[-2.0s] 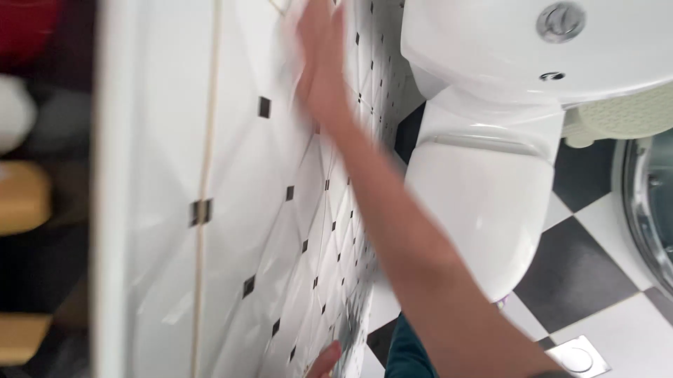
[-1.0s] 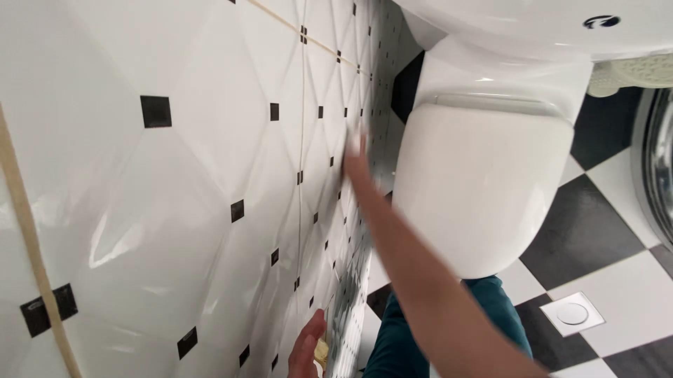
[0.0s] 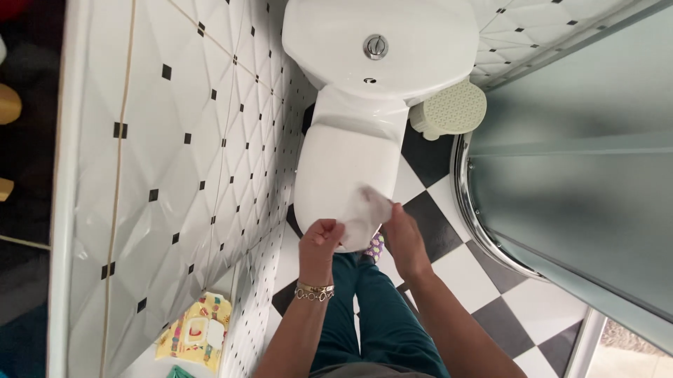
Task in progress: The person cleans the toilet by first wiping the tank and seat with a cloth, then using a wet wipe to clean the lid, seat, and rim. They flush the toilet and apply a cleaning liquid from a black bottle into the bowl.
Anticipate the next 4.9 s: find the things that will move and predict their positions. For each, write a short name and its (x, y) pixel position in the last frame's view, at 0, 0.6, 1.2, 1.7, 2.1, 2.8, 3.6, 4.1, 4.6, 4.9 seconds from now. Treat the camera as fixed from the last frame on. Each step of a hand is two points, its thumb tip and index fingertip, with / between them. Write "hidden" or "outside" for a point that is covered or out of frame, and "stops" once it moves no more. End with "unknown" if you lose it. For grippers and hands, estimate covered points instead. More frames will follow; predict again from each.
white wet wipe: (364, 215) (367, 202) (316, 3) (443, 81) (364, 137) (305, 128) hidden hidden (407, 147) (357, 129)
left hand: (342, 223)/(340, 224) (373, 222)/(372, 224) (352, 213)/(355, 208) (356, 245)/(357, 244) (363, 228)/(338, 213) (373, 222)/(340, 212) stops
right hand: (395, 201)/(372, 193) (396, 187)/(367, 179) (278, 52)/(298, 10) (442, 112)/(434, 89) (370, 145)/(361, 134) (316, 131)/(311, 132) (345, 137)/(336, 135) (352, 134)/(342, 127) (415, 156)/(413, 153) (363, 138)/(365, 138)

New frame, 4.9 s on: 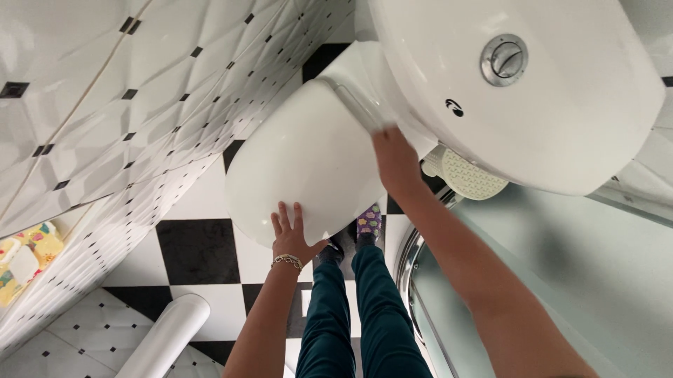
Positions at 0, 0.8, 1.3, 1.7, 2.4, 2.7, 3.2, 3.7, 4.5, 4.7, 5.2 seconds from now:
white wet wipe: (379, 125) (410, 173) (270, 159) hidden hidden hidden hidden (379, 153) hidden hidden hidden
left hand: (329, 244)/(296, 204) (326, 246)/(294, 210) (303, 278)/(279, 266) (283, 273)/(278, 266) (235, 298)/(237, 289) (245, 319)/(252, 311) (247, 238)/(245, 232) (227, 230)/(234, 225) (217, 263)/(234, 253) (212, 261)/(232, 252) (207, 249)/(229, 239)
right hand: (378, 141)/(380, 143) (409, 197)/(410, 181) (270, 213)/(258, 180) (319, 174)/(321, 172) (266, 239)/(251, 230) (273, 231)/(267, 204) (297, 197)/(313, 169) (332, 174)/(357, 150) (260, 270)/(238, 240) (290, 180)/(286, 150) (278, 253)/(256, 240)

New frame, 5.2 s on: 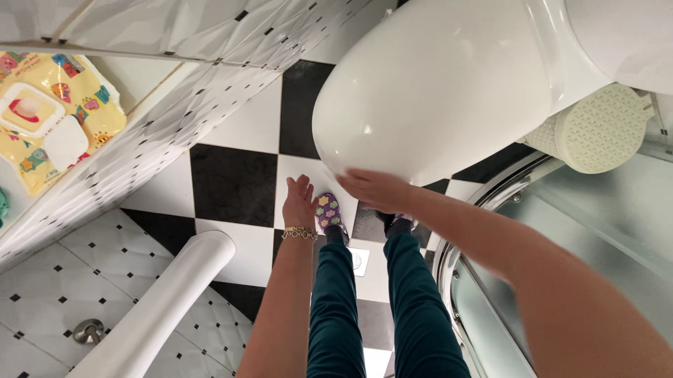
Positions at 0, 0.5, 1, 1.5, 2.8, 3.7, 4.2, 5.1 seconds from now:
white wet wipe: hidden (512, 133) (487, 100) hidden (374, 293) hidden hidden (671, 38)
white toilet lid: (429, 89) (429, 89) (429, 89) (429, 89) (422, 96) (661, 49) outside outside
left hand: (285, 178)/(303, 176) (304, 155)/(309, 158) (309, 153)/(317, 159) (311, 152)/(311, 159) (299, 150)/(320, 156) outside (410, 230)/(392, 189) (403, 222)/(387, 179)
right hand: (366, 204)/(343, 183) (510, 140)/(505, 124) (482, 98)/(499, 89) (482, 72)/(479, 82) (381, 291)/(382, 290) (520, 229)/(515, 222) (506, 96)/(505, 63) (635, 82)/(659, 41)

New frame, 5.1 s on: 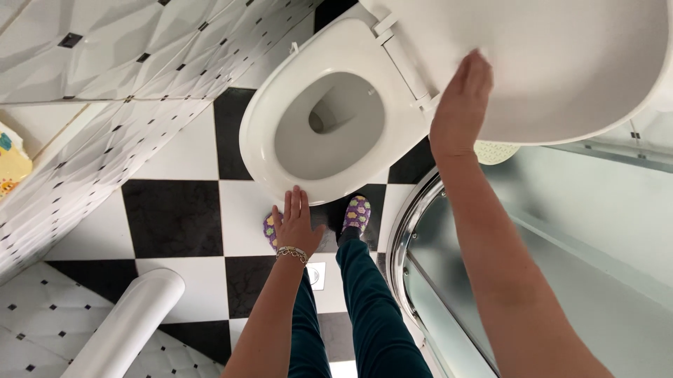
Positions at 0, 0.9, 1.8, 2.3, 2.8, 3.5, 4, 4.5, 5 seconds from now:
white wet wipe: (470, 55) (500, 56) (387, 15) (370, 52) (390, 81) (420, 124) hidden hidden hidden
left hand: (324, 227)/(303, 191) (328, 234)/(305, 194) (335, 242)/(311, 199) (339, 244)/(313, 200) (300, 251)/(286, 227) (265, 221)/(249, 207) (289, 240)/(282, 208) (281, 243)/(282, 207) (286, 240)/(283, 209)
right hand: (460, 89)/(462, 58) (503, 85)/(508, 53) (404, 54)/(394, 29) (370, 67)/(373, 50) (244, 196)/(241, 154) (377, 172)/(396, 133) (336, 197)/(344, 163) (327, 212)/(334, 178) (352, 204)/(357, 169)

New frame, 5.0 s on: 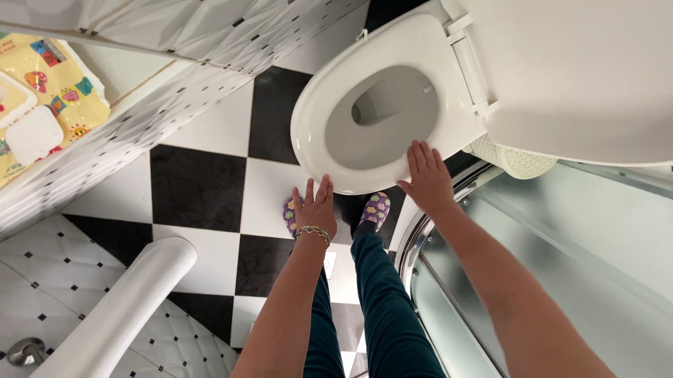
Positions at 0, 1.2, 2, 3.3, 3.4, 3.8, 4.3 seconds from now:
white wet wipe: hidden (417, 168) (406, 159) (427, 186) (460, 197) (412, 172) (379, 177)
white toilet seat: (385, 108) (385, 108) (371, 111) (560, 45) (551, 51) stops
left hand: (331, 214)/(330, 183) (318, 188)/(294, 178) (307, 171)/(309, 178) outside (585, 120)/(601, 88) (398, 186)/(368, 162) (370, 171)/(373, 165)
right hand: (395, 186)/(407, 150) (419, 168)/(421, 170) (422, 170)/(421, 168) (465, 208)/(464, 205) (475, 199)/(475, 197) (440, 161)/(435, 155) (385, 187)/(394, 161)

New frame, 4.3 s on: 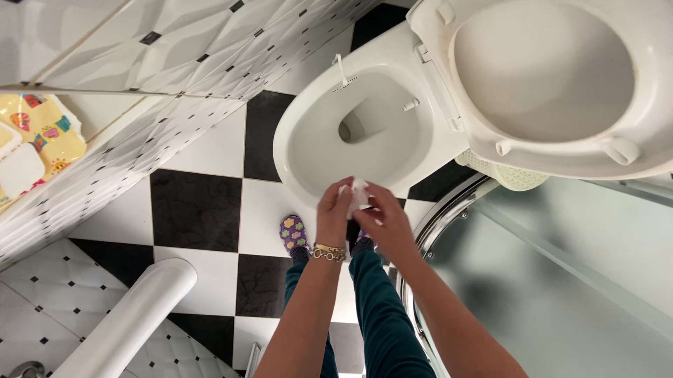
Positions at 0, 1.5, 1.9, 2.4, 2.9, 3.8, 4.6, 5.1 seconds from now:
white wet wipe: (356, 195) (377, 11) (371, 11) (364, 11) (403, 43) (370, 34) (429, 87) (441, 82)
left hand: (349, 190)/(351, 184) (333, 223)/(329, 212) (333, 226)/(331, 216) (334, 226)/(332, 217) (339, 231)/(339, 221) (336, 236)/(335, 227) (339, 242)/(337, 232) (340, 244)/(339, 234)
right hand: (360, 205)/(368, 180) (353, 47)/(364, 11) (339, 24)/outside (319, 36)/(357, 10) (361, 75)/(395, 45) (374, 68)/(373, 59) (419, 122)/(423, 97) (414, 106)/(443, 80)

